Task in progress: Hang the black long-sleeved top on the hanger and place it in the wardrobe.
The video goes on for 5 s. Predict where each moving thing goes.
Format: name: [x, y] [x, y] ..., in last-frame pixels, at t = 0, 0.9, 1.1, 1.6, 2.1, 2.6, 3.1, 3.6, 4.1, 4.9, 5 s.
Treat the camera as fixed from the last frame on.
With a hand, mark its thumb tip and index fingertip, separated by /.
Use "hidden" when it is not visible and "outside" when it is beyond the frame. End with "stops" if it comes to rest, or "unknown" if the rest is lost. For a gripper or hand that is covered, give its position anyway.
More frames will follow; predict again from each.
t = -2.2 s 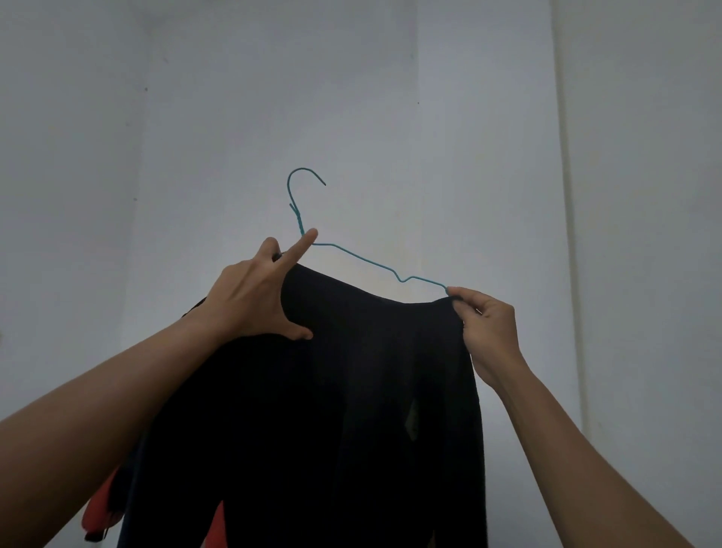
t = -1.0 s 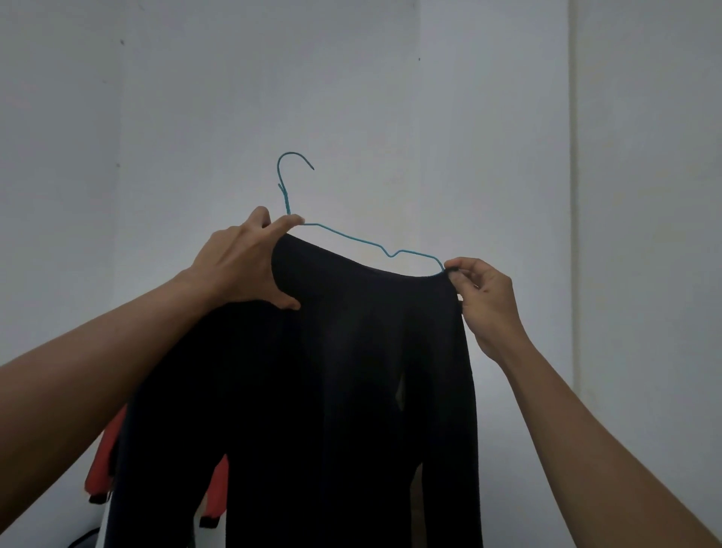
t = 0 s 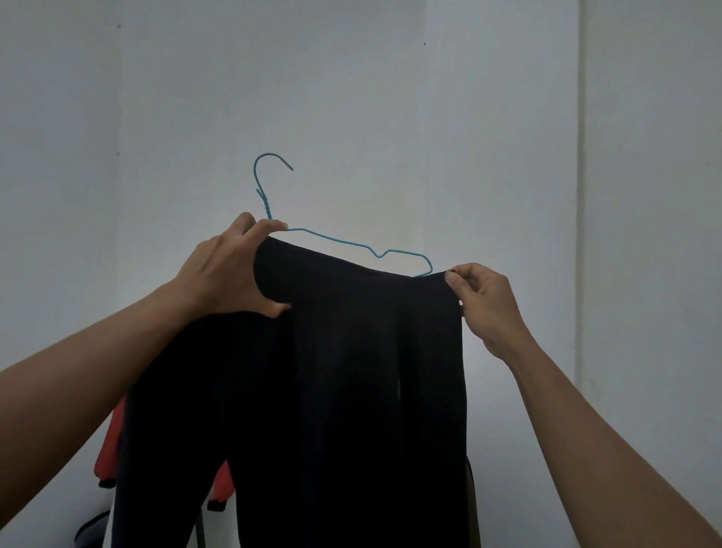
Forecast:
black long-sleeved top: [305, 401] [349, 410] [363, 406] [360, 424] [351, 436] [346, 457] [376, 545] outside hidden hidden hidden
teal wire hanger: [271, 219] [315, 211] [344, 195] [362, 226] [353, 241] [339, 259] [404, 308] [661, 356] hidden hidden hidden
left hand: [288, 311]/[284, 228] [336, 308]/[324, 215] [320, 305]/[308, 179] [311, 325]/[279, 257] [311, 338]/[274, 271] [308, 364]/[316, 257] [368, 416]/[377, 307] outside/[576, 359] unknown
right hand: [450, 274]/[442, 277] [395, 238]/[392, 246] [413, 231]/[411, 234] [422, 264]/[423, 272] [404, 268]/[405, 278] [378, 345]/[391, 276] [444, 444]/[462, 340] outside unknown

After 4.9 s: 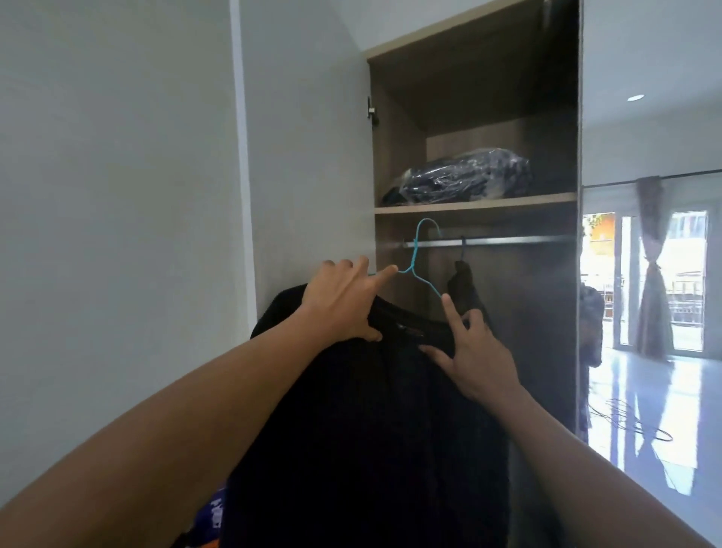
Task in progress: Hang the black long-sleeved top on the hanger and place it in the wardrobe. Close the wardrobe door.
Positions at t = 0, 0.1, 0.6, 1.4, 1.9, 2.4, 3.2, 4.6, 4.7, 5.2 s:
black long-sleeved top: [367, 435] [373, 419] [393, 356] [420, 327] [426, 327] [478, 436] stops
brown patterned shirt on blue hanger: [465, 292] [465, 292] [465, 292] [465, 292] [465, 292] [492, 272] [457, 303] [470, 338] stops
white wardrobe door: [307, 192] [307, 192] [307, 192] [307, 192] [307, 192] [307, 192] [307, 192] [307, 192] [307, 192] [380, 281]
left hand: [385, 333]/[394, 256] [386, 326]/[392, 257] [389, 308]/[386, 264] [403, 296]/[398, 269] [406, 298]/[396, 272] [455, 283]/[446, 252] [426, 305]/[424, 284] [303, 324]/[267, 265] [303, 338]/[266, 272] [321, 355]/[256, 282]
right hand: [423, 344]/[447, 295] [421, 339]/[444, 293] [406, 319]/[421, 289] [412, 303]/[421, 282] [416, 302]/[425, 278] [456, 246]/[458, 232] [432, 289]/[437, 262] [325, 304]/[324, 263] [314, 312]/[312, 269] [324, 297]/[322, 258]

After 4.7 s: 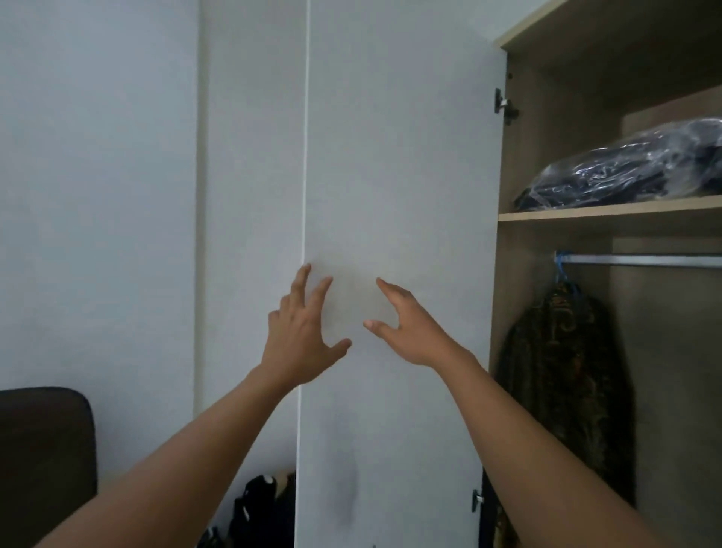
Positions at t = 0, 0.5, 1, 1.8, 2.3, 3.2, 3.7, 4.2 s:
white wardrobe door: [400, 282] [410, 296] [557, 370] [655, 408] [679, 547] stops
left hand: [352, 341]/[326, 275] [352, 360]/[308, 284] [634, 475]/[561, 352] outside outside unknown
right hand: [366, 319]/[380, 277] [365, 305]/[378, 267] [562, 275]/[575, 201] outside outside unknown

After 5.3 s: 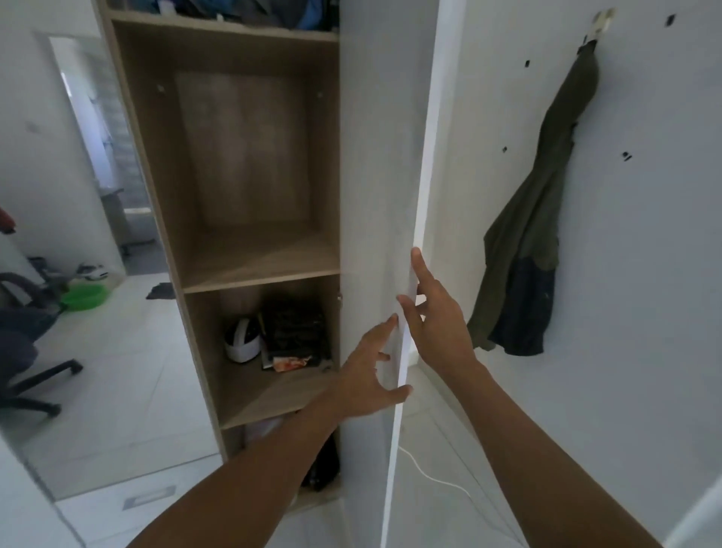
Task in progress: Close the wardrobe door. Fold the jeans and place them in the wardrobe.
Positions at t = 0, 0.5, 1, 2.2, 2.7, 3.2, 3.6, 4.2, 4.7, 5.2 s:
white wardrobe door: [378, 260] [439, 239] [439, 240] hidden hidden hidden hidden hidden hidden hidden
left hand: [417, 387]/[400, 319] [498, 363]/[466, 300] [453, 374]/[427, 339] unknown
right hand: [394, 292]/[414, 248] [477, 276]/[501, 233] [451, 320]/[455, 293] unknown

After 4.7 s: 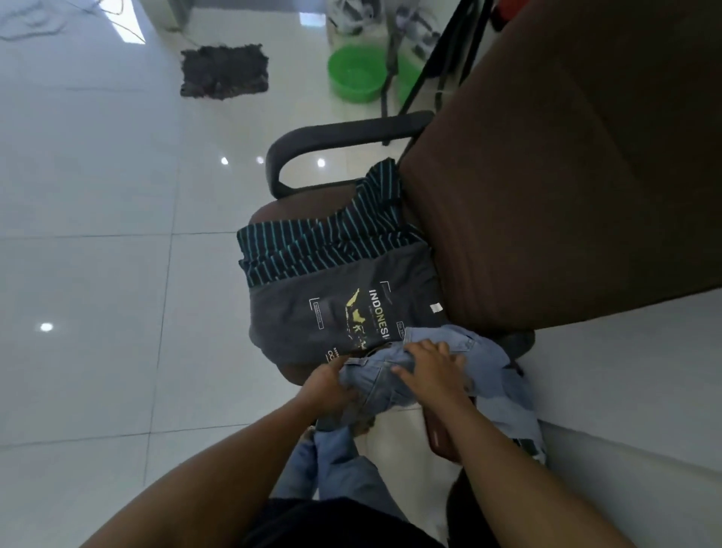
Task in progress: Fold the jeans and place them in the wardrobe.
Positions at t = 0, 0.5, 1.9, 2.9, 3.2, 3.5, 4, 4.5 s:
light blue jeans: [423, 373] [423, 374] [387, 363] [346, 204] [399, 146] [485, 81] [679, 371] hidden
left hand: [359, 392]/[351, 357] [356, 413]/[349, 362] [365, 320]/[395, 221] outside unknown
right hand: [393, 361]/[403, 342] [388, 365]/[396, 346] [422, 338]/[410, 308] [594, 44]/outside unknown

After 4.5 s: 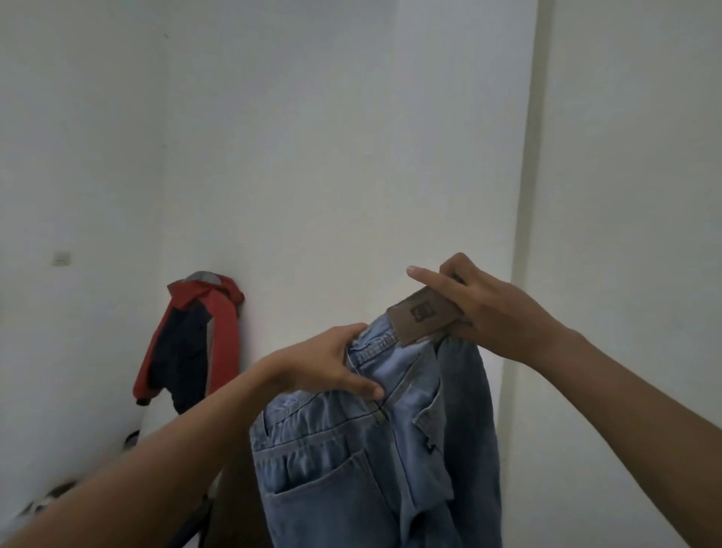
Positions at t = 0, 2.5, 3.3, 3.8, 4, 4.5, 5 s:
light blue jeans: [381, 441] [201, 407] [305, 398] [346, 418] [375, 437] [416, 413] [403, 388]
left hand: [385, 392]/[390, 340] [253, 350]/[254, 321] [363, 270]/[341, 321] [388, 320]/[329, 313] [379, 370]/[348, 332] [388, 348]/[406, 306] [382, 290]/[391, 239]
right hand: [444, 323]/[414, 269] [229, 357]/[236, 324] [303, 379]/[372, 303] [341, 406]/[398, 320] [365, 398]/[411, 321] [400, 339]/[452, 272] [415, 305]/[462, 234]

